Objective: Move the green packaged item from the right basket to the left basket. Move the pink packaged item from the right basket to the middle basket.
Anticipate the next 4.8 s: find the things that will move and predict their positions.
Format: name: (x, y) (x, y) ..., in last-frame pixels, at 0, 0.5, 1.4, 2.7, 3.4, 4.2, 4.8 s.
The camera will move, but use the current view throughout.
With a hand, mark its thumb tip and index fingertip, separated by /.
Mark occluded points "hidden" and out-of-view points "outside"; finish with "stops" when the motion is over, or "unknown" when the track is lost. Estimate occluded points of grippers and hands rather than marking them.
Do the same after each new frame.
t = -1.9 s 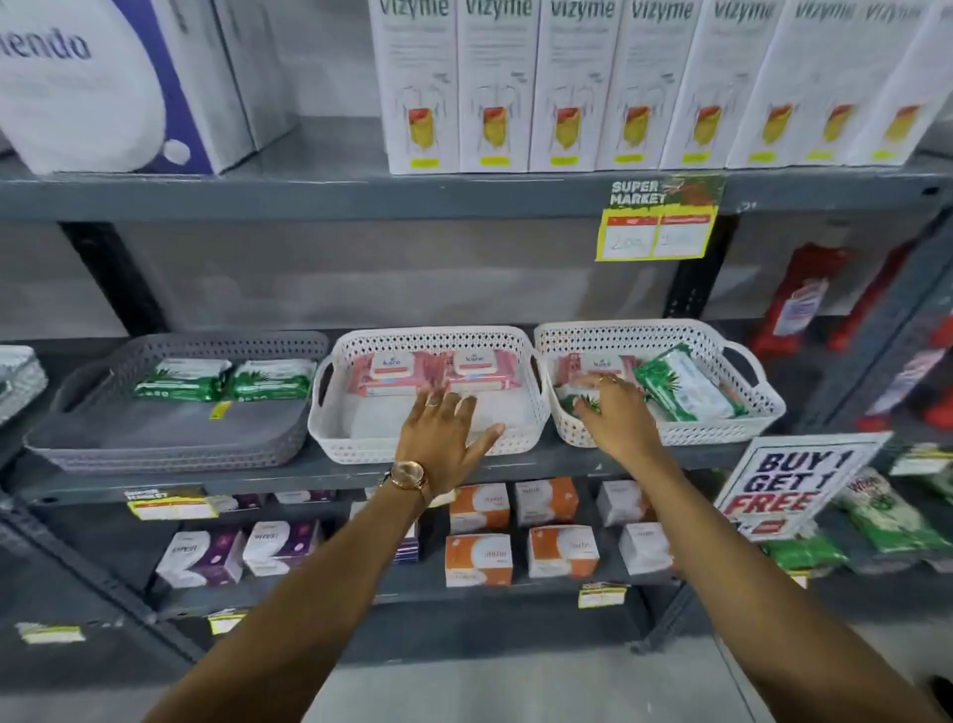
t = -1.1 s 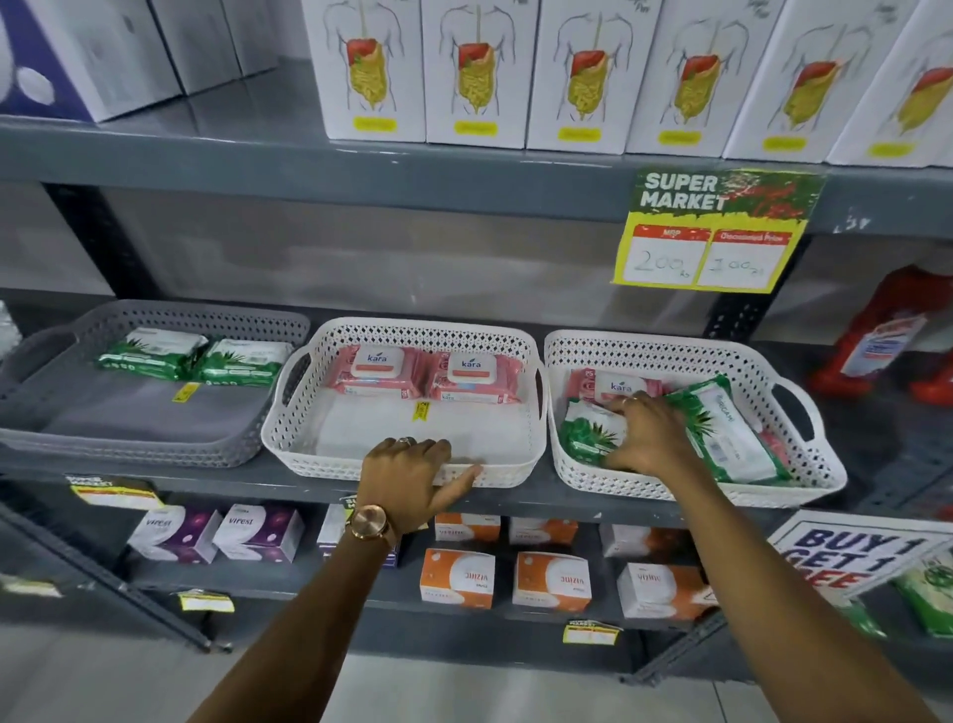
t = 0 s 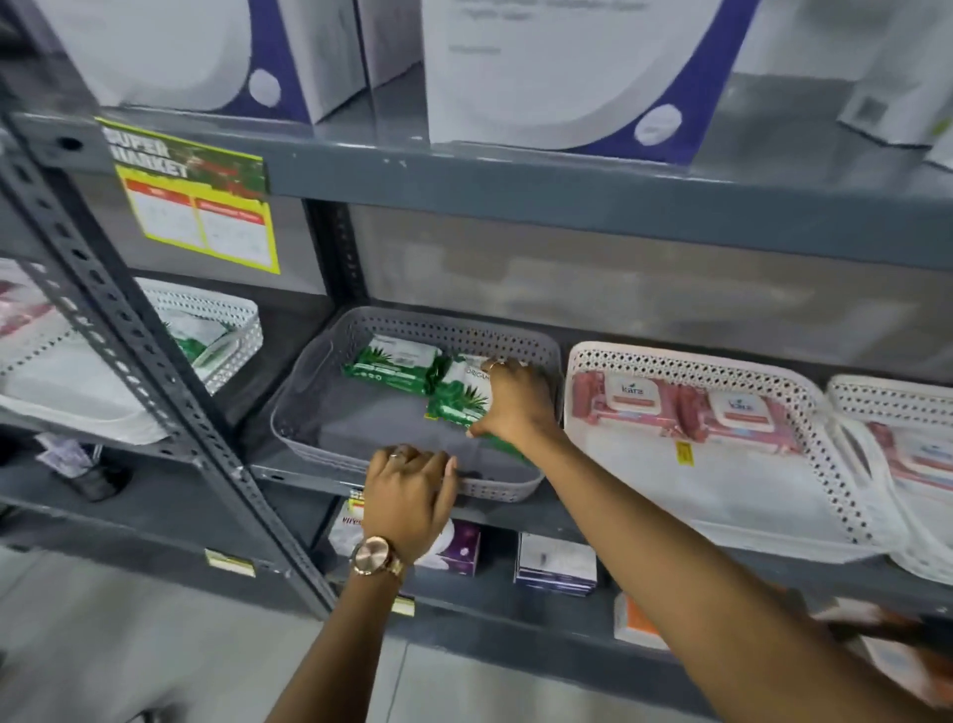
green wipes pack: (471, 400) (487, 422) stops
green wipes pack: outside outside outside (450, 373) (378, 409) stops
left hand: (445, 460)/(438, 483) (543, 453)/(529, 446) (906, 559)/(825, 549) (368, 448)/(362, 471) (379, 443)/(378, 463) (822, 525)/(758, 529) (799, 526)/(725, 539)
right hand: (460, 437)/(484, 372) (545, 408)/(565, 362) outside (439, 424)/(467, 343) (399, 399)/(423, 347) (870, 445)/(861, 417) (934, 499)/(937, 437)

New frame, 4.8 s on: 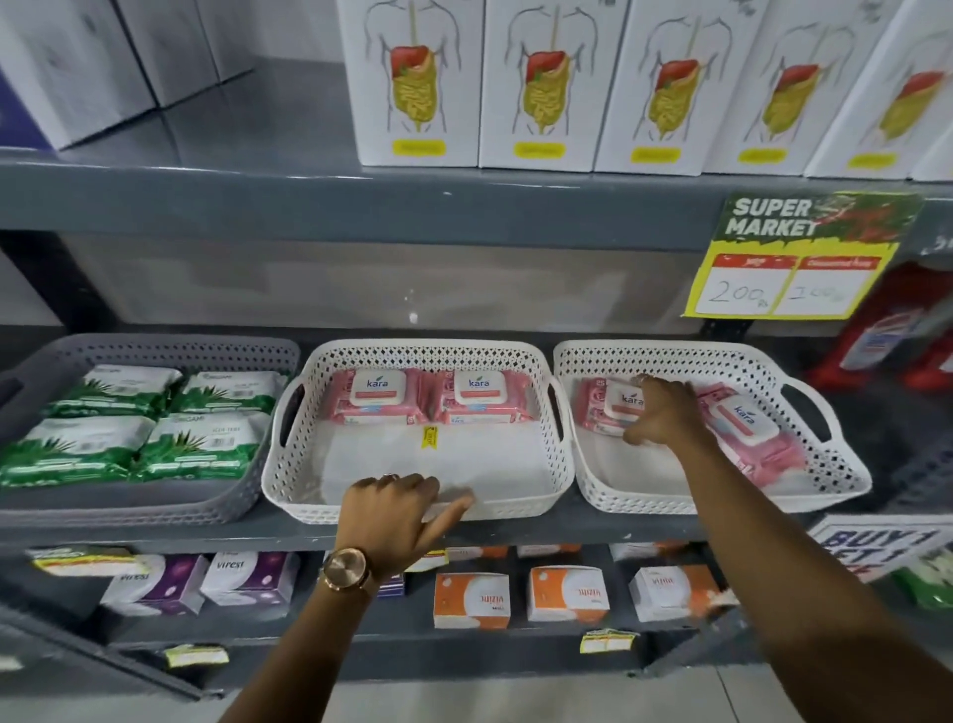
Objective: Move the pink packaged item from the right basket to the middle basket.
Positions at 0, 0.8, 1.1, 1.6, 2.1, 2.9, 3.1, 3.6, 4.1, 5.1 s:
pink Kara wipes pack: (621, 405) (378, 422) (376, 435) (375, 441) (375, 441) (375, 441) (375, 441) (371, 448) (370, 454) (374, 456)
pink Kara wipes pack: (749, 431) (749, 431) (749, 431) (749, 431) (735, 418) (476, 410) (478, 437) (481, 450) (477, 451) (487, 452)
left hand: (464, 491)/(421, 516) (366, 475)/(336, 506) (377, 477)/(342, 510) (507, 493)/(456, 519) (538, 496)/(500, 508) (468, 505)/(425, 518) (461, 493)/(433, 506) (405, 456)/(409, 414) (397, 462)/(404, 418) (422, 418)/(407, 375)
right hand: (627, 439)/(635, 384) (360, 466)/(385, 385) (375, 445)/(402, 374) (535, 388)/(551, 366) (711, 450)/(760, 407) (486, 448)/(481, 373) (473, 479)/(480, 395) (472, 461)/(472, 415) (458, 451)/(467, 416) (447, 395)/(464, 363)

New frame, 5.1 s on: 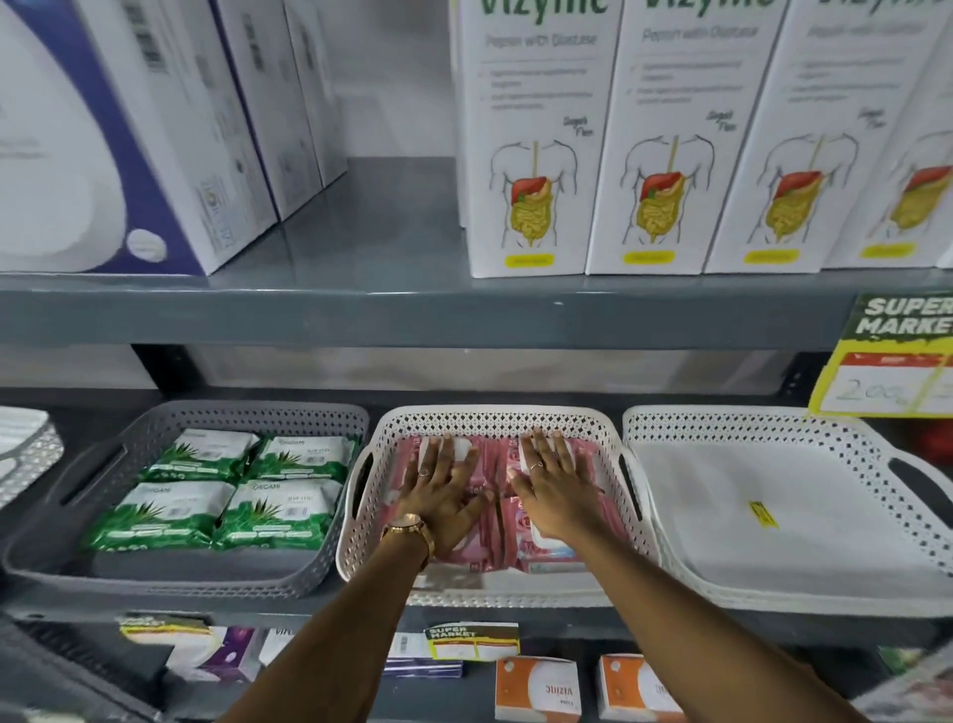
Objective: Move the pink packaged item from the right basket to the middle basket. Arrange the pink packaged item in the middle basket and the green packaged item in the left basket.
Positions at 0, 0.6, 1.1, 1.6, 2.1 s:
green wipes pack: (277, 513) (257, 519) (267, 529) (255, 526) (287, 527)
green wipes pack: (164, 514) (164, 515) (192, 520) (185, 521) (185, 524)
left hand: (489, 489)/(472, 443) (211, 507)/(221, 460) (149, 543)/(196, 493) (163, 528)/(188, 485) (189, 473)/(212, 429)
right hand: (515, 466)/(529, 431) (268, 500)/(268, 459) (250, 551)/(247, 500) (217, 501)/(249, 485) (243, 470)/(277, 435)

